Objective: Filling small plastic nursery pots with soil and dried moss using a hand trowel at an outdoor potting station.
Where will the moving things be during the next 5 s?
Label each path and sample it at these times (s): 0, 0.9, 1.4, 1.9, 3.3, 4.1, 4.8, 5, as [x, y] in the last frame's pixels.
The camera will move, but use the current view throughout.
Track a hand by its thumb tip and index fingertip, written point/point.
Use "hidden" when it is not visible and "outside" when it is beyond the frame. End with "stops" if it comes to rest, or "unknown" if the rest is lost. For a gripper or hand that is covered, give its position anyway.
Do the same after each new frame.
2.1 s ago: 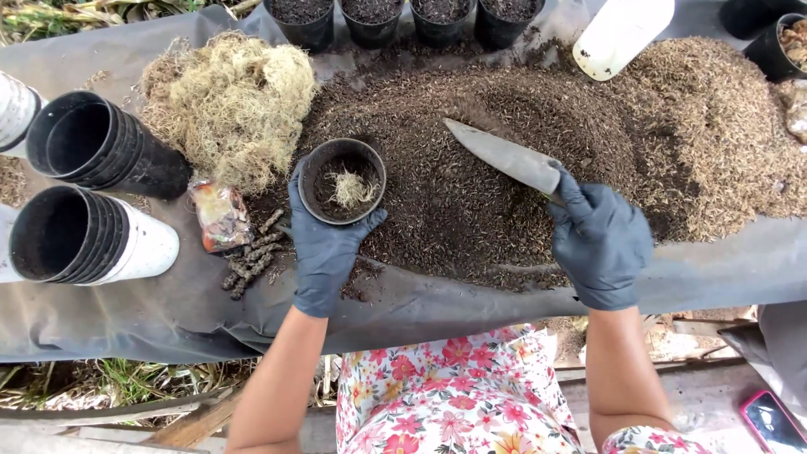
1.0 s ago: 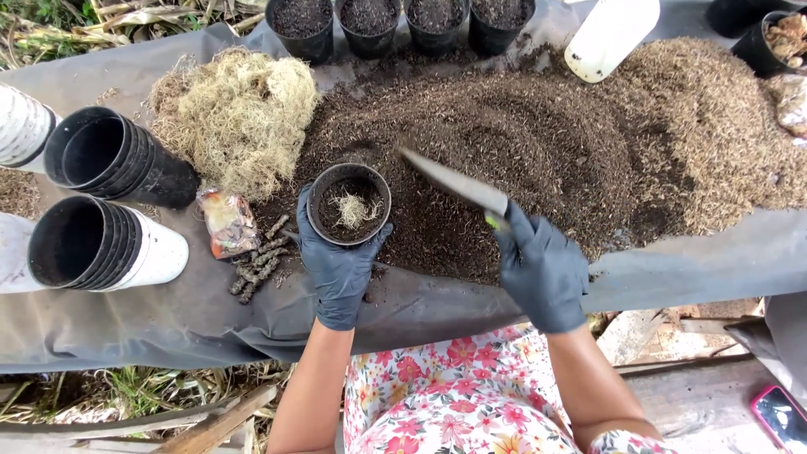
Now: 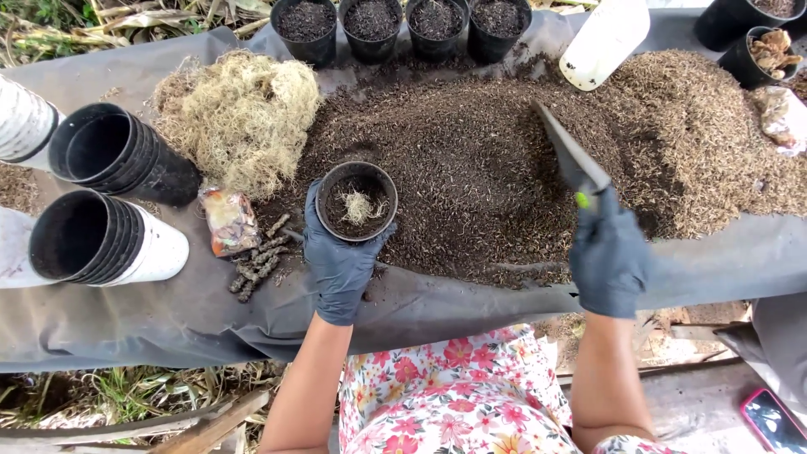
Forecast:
small black pot with moss tuft: [356, 202] [355, 200] [356, 200] [355, 200] [332, 205] [331, 201] [314, 204] [319, 204]
metal hand trowel with green handle: [584, 172] [575, 142] [541, 121] [625, 138] [498, 212] [485, 234] [466, 196] [529, 185]
left hand: [391, 223]/[325, 179] [392, 229]/[330, 182] [393, 229]/[330, 182] [392, 231]/[332, 183] [375, 228]/[300, 195] [374, 219]/[294, 190] [361, 215]/[272, 198] [361, 223]/[287, 195]
right hand: [582, 205]/[606, 186] [573, 189]/[588, 169] [558, 158]/[570, 132] [628, 170]/[647, 156] [529, 233]/[523, 214] [521, 255]/[521, 233] [497, 213]/[491, 190] [543, 218]/[548, 197]

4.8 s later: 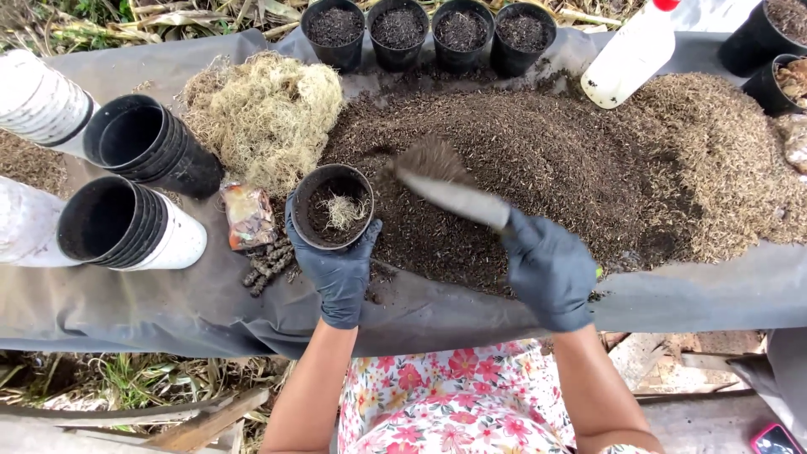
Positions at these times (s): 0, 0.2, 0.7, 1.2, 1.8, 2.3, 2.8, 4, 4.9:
small black pot with moss tuft: [333, 207] [337, 207] [348, 209] [329, 209] [315, 212] [349, 207] [347, 209] [363, 207] [364, 208]
metal hand trowel with green handle: [482, 208] [546, 201] [532, 269] [538, 160] [427, 205] [557, 245] [521, 212] [643, 131] [596, 130]
left hand: [378, 221]/[293, 198] [377, 228]/[308, 196] [386, 236]/[324, 196] [368, 226]/[296, 197] [365, 221]/[274, 203] [385, 232]/[312, 195] [384, 235]/[326, 197] [332, 209]/[331, 191] [323, 202]/[339, 188]
right hand: [512, 227]/[507, 204] [558, 235]/[564, 214] [573, 289]/[557, 267] [558, 204]/[562, 176] [459, 222]/[475, 210] [565, 280]/[573, 273] [562, 232]/[553, 210] [648, 166]/[661, 152] [614, 159]/[624, 133]

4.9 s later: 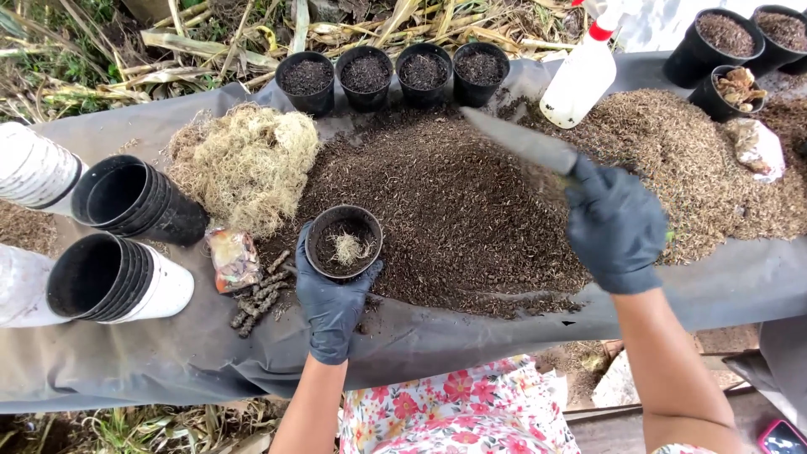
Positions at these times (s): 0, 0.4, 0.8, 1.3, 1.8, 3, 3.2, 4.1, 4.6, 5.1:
metal hand trowel with green handle: [550, 153] [522, 199] [587, 209] [509, 229] [479, 276] [502, 265] [522, 243] [623, 210] [552, 153] [462, 173]
left hand: [303, 241]/[319, 225] [373, 266]/[307, 230] [376, 267]/[308, 230] [370, 275]/[311, 234] [372, 276]/[309, 240] [366, 269]/[301, 232] [319, 257]/[300, 235] [365, 272]/[297, 238] [356, 271]/[299, 235] [369, 276]/[304, 240]
right hand: [570, 178]/[575, 154] [559, 208]/[576, 204] [617, 231]/[611, 216] [558, 244]/[531, 227] [522, 293]/[502, 273] [535, 279]/[528, 266] [546, 269]/[544, 249] [625, 238]/[642, 249] [567, 196]/[573, 172] [507, 173]/[482, 158]

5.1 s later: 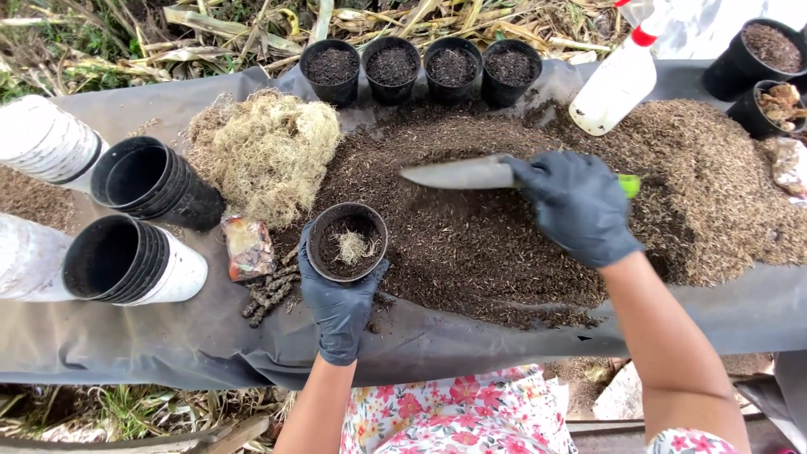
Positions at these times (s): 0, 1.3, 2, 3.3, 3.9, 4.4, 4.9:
metal hand trowel with green handle: [488, 173] [499, 93] [502, 125] [531, 246] [520, 263] [579, 239] [532, 260]
left hand: [384, 271]/[321, 231] [387, 259]/[317, 223] [382, 261]/[314, 224] [381, 257]/[313, 223] [346, 249]/[318, 221] [385, 257]/[316, 220] [384, 258]/[314, 221]
right hand: [535, 176]/[510, 158] [529, 106]/[516, 85] [534, 141]/[521, 120] [562, 262]/[561, 245] [567, 280]/[548, 253] [603, 257]/[611, 244] [571, 275]/[564, 255]

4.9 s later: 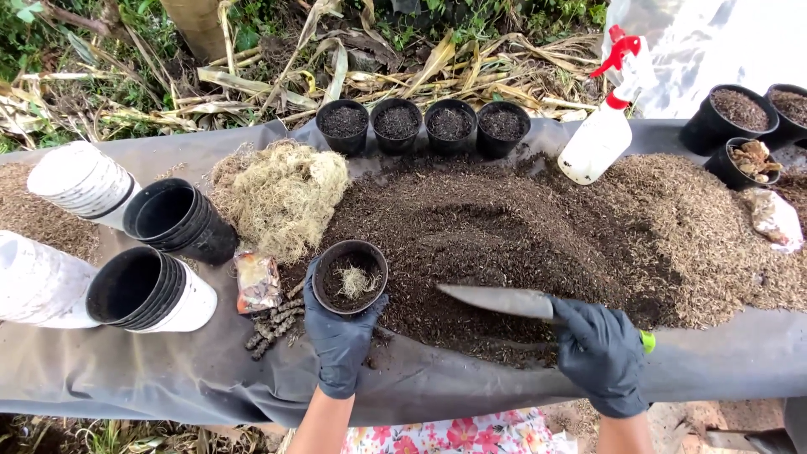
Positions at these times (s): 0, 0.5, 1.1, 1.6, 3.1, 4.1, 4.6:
metal hand trowel with green handle: [525, 303] [614, 251] [594, 242] [519, 244] [559, 278] [484, 285] [584, 295]
left hand: [382, 298]/[319, 261] [380, 295]/[318, 259] [378, 300]/[319, 261] [385, 305]/[323, 266] [361, 296]/[314, 265] [379, 313]/[320, 270] [345, 285]/[323, 266]
right hand: [562, 319]/[553, 298] [627, 278]/[635, 269] [604, 279]/[614, 262] [567, 270]/[548, 242] [608, 300]/[606, 279] [518, 306]/[510, 286] [604, 317]/[605, 305]

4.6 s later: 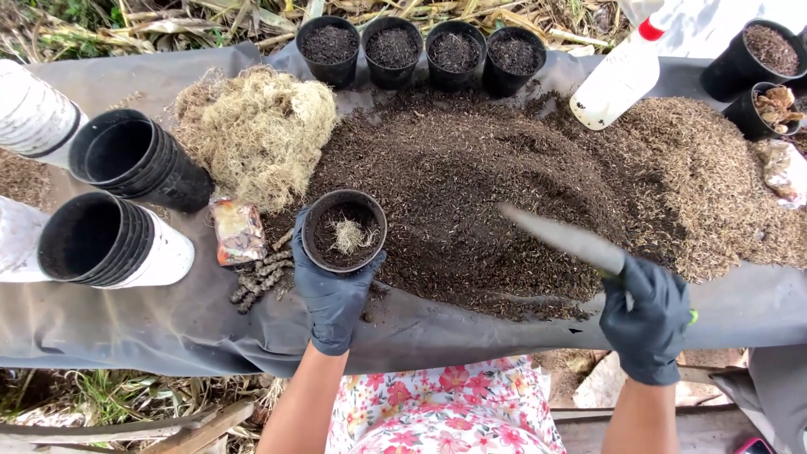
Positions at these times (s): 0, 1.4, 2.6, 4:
metal hand trowel with green handle: [591, 248] [527, 216] [527, 220] [667, 201]
left hand: [339, 237]/[313, 215] [379, 267]/[315, 221] [369, 268]/[311, 222] [378, 255]/[303, 216]
right hand: [609, 272]/[613, 259] [553, 228]/[551, 214] [559, 229]/[552, 215] [665, 231]/[690, 223]

